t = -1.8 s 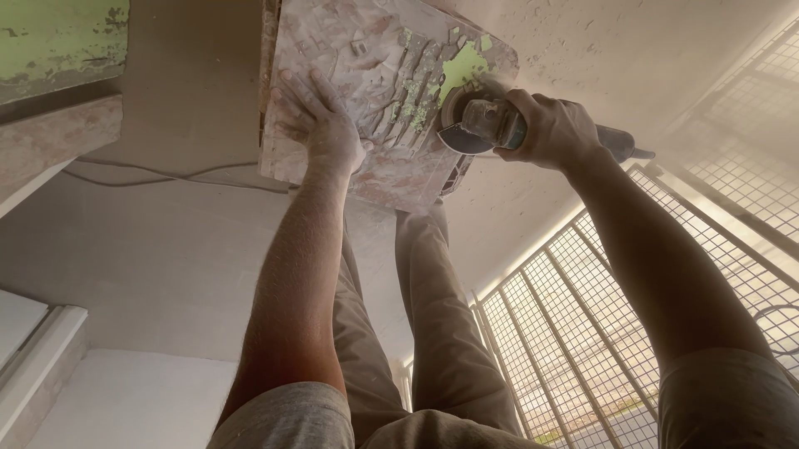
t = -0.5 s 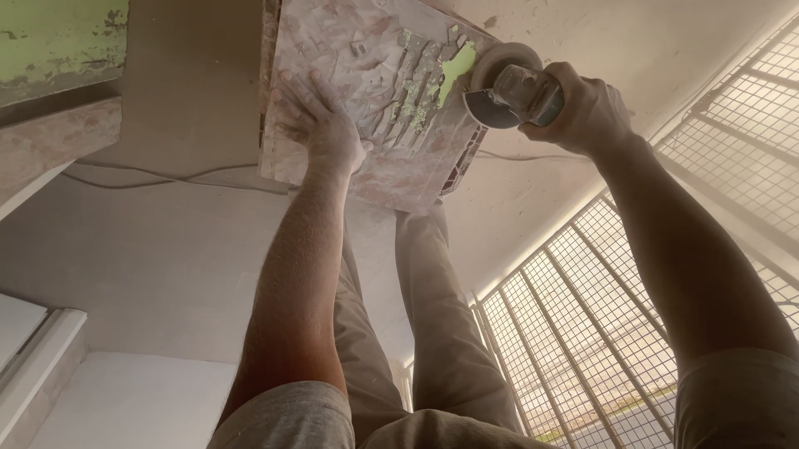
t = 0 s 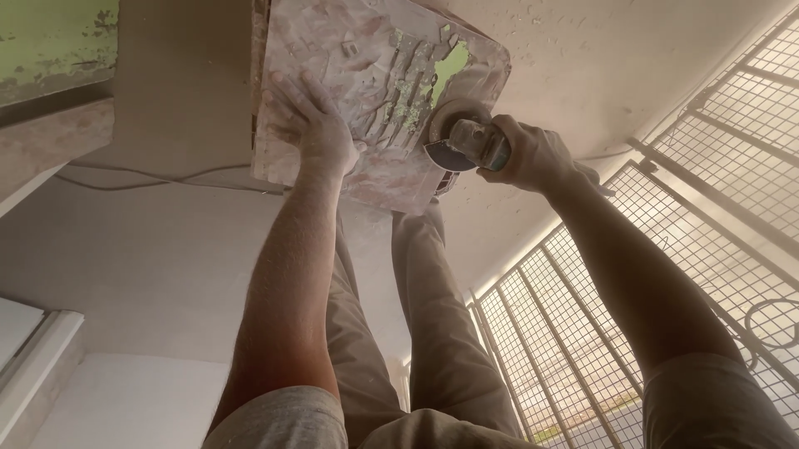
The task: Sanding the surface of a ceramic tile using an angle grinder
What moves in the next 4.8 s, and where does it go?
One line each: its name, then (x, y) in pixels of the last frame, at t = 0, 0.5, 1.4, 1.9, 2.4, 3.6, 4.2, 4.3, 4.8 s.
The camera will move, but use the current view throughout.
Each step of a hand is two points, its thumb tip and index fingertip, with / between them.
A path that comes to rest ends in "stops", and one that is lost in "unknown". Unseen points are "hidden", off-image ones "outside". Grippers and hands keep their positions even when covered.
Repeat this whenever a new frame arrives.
angle grinder: (489, 145) (506, 110) (440, 200) (437, 196) (439, 189) (436, 185) (440, 176) (441, 175) (450, 157)
left hand: (364, 148)/(301, 78) (366, 148)/(300, 78) (364, 144)/(301, 75) (322, 166)/(321, 100) (316, 158)/(321, 101) (319, 164)/(321, 103) (320, 159)/(323, 102) (316, 159)/(323, 102) (312, 157)/(324, 102)
right hand: (482, 174)/(493, 127) (500, 139)/(514, 89) (429, 219)/(430, 175) (429, 214)/(431, 166) (431, 209)/(430, 157) (429, 205)/(427, 151) (429, 199)/(432, 145) (430, 198)/(439, 148) (439, 181)/(450, 134)

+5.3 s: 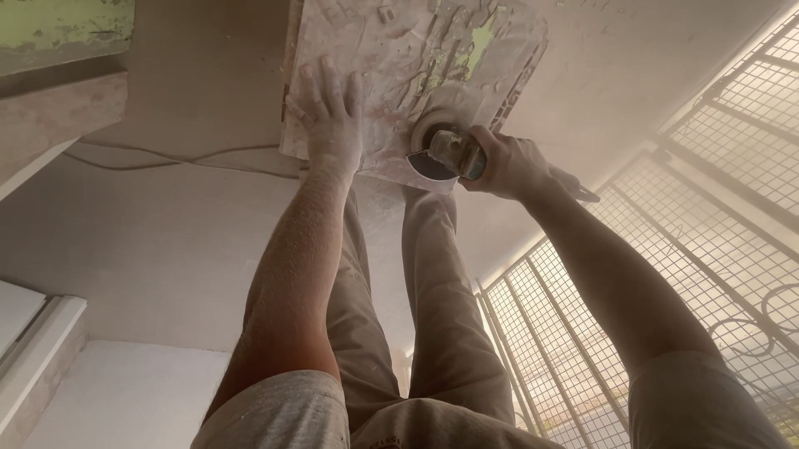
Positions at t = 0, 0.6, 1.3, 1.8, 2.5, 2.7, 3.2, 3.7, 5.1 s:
angle grinder: (472, 157) (437, 160) (438, 150) (440, 142) (467, 98) (455, 121) (445, 124) (457, 127) (494, 109)
left hand: (340, 132)/(355, 70) (343, 135)/(355, 70) (343, 132)/(351, 70) (337, 133)/(340, 71) (340, 139)/(342, 73) (348, 152)/(341, 73) (356, 160)/(342, 75) (351, 157)/(342, 75) (357, 164)/(344, 77)
right hand: (460, 180)/(466, 130) (427, 185)/(434, 127) (428, 176)/(442, 132) (429, 166)/(446, 123) (447, 125)/(479, 84) (442, 145)/(467, 103) (433, 145)/(457, 109) (446, 153)/(468, 113) (480, 131)/(505, 93)

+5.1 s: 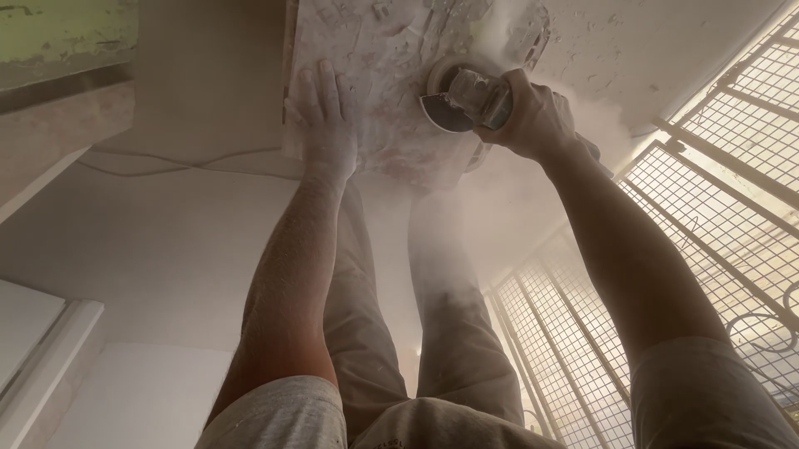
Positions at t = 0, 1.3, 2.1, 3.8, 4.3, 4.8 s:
angle grinder: (493, 104) (532, 67) (559, 175) (490, 175) (497, 259) (514, 233)
square ceramic tile: (402, 72) (402, 60) (415, 75) (425, 63) hidden hidden
left hand: (358, 164)/(340, 78) (343, 141)/(339, 75) (319, 107)/(366, 29) (398, 88)/(351, 40) unknown
right hand: (480, 127)/(504, 87) (518, 101)/(542, 54) (542, 201)/(563, 170) (465, 182)/(482, 162) (494, 290)/(507, 245) (505, 259)/(517, 217)

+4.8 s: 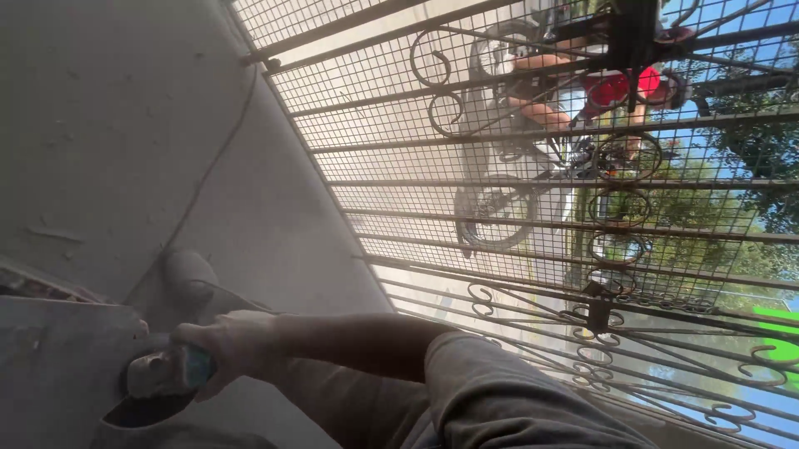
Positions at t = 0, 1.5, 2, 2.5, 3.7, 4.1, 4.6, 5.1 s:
angle grinder: (185, 368) (87, 323) (73, 328) (66, 331) outside (41, 312) outside (36, 338)
right hand: (200, 402)/(177, 347) (110, 344)/(40, 322) (92, 350)/(18, 330) (94, 351)/(5, 342) (24, 349)/outside (71, 330)/(1, 307) (9, 335)/outside (70, 355)/outside

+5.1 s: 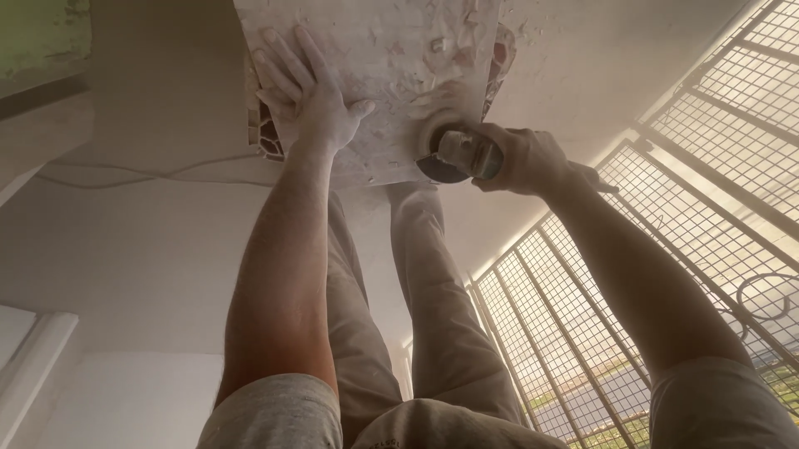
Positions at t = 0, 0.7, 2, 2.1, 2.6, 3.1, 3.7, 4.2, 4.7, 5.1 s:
angle grinder: (484, 156) (489, 88) (466, 112) (466, 95) (454, 100) (490, 39) (489, 68) (488, 71) (505, 81) (430, 183)
left hand: (379, 105)/(295, 34) (366, 84)/(297, 33) (371, 72)/(295, 31) (372, 70)/(297, 31) (371, 75)/(297, 32) (367, 78)/(295, 31) (369, 72)/(296, 33) (371, 73)/(296, 34) (372, 72)/(296, 31) (358, 79)/(294, 32)
right hand: (477, 180)/(473, 124) (473, 122)/(486, 64) (462, 146)/(448, 81) (463, 134)/(459, 72) (449, 133)/(440, 69) (467, 79)/(486, 22) (482, 97)/(485, 36) (479, 101)/(477, 39) (489, 115)/(507, 80) (429, 204)/(439, 161)

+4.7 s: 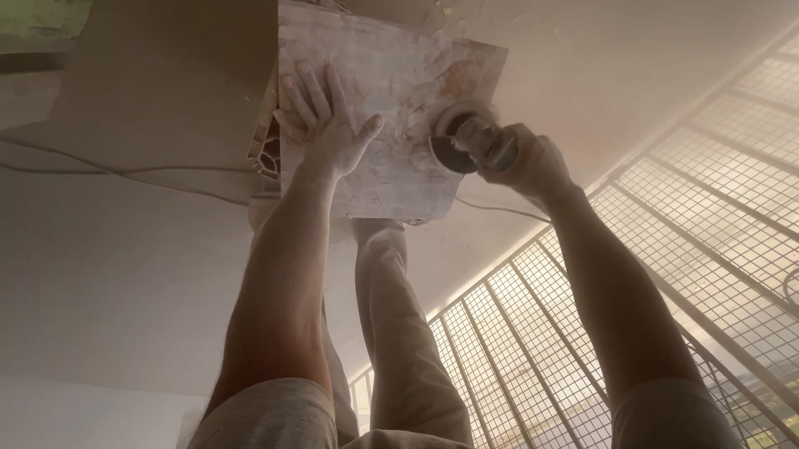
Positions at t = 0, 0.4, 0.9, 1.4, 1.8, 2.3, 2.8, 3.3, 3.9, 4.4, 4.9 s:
angle grinder: (497, 147) (417, 222) (430, 195) (337, 137) (308, 96) (336, 97) (367, 119) (414, 110) (399, 206) (406, 207) (396, 238)
square ceramic tile: (382, 115) (385, 121) (386, 119) (389, 114) (388, 116) (386, 119) (391, 134) (396, 128) (407, 127) stops
left hand: (389, 117)/(325, 69) (378, 120)/(326, 69) (288, 228)/(258, 205) (298, 206)/(305, 210) (299, 207)/(306, 209) (293, 210)/(300, 209) (292, 205)/(298, 205) (295, 206)/(300, 206) (299, 205)/(303, 205) (299, 205)/(303, 205) (305, 203)/(307, 200)
right hand: (481, 172)/(497, 147) (414, 240)/(427, 204) (408, 211)/(435, 185) (327, 163)/(347, 123) (296, 131)/(319, 82) (314, 121)/(344, 94) (342, 131)/(367, 116) (390, 129)/(412, 115) (391, 225)/(412, 195) (400, 225)/(417, 191) (391, 264)/(405, 229)

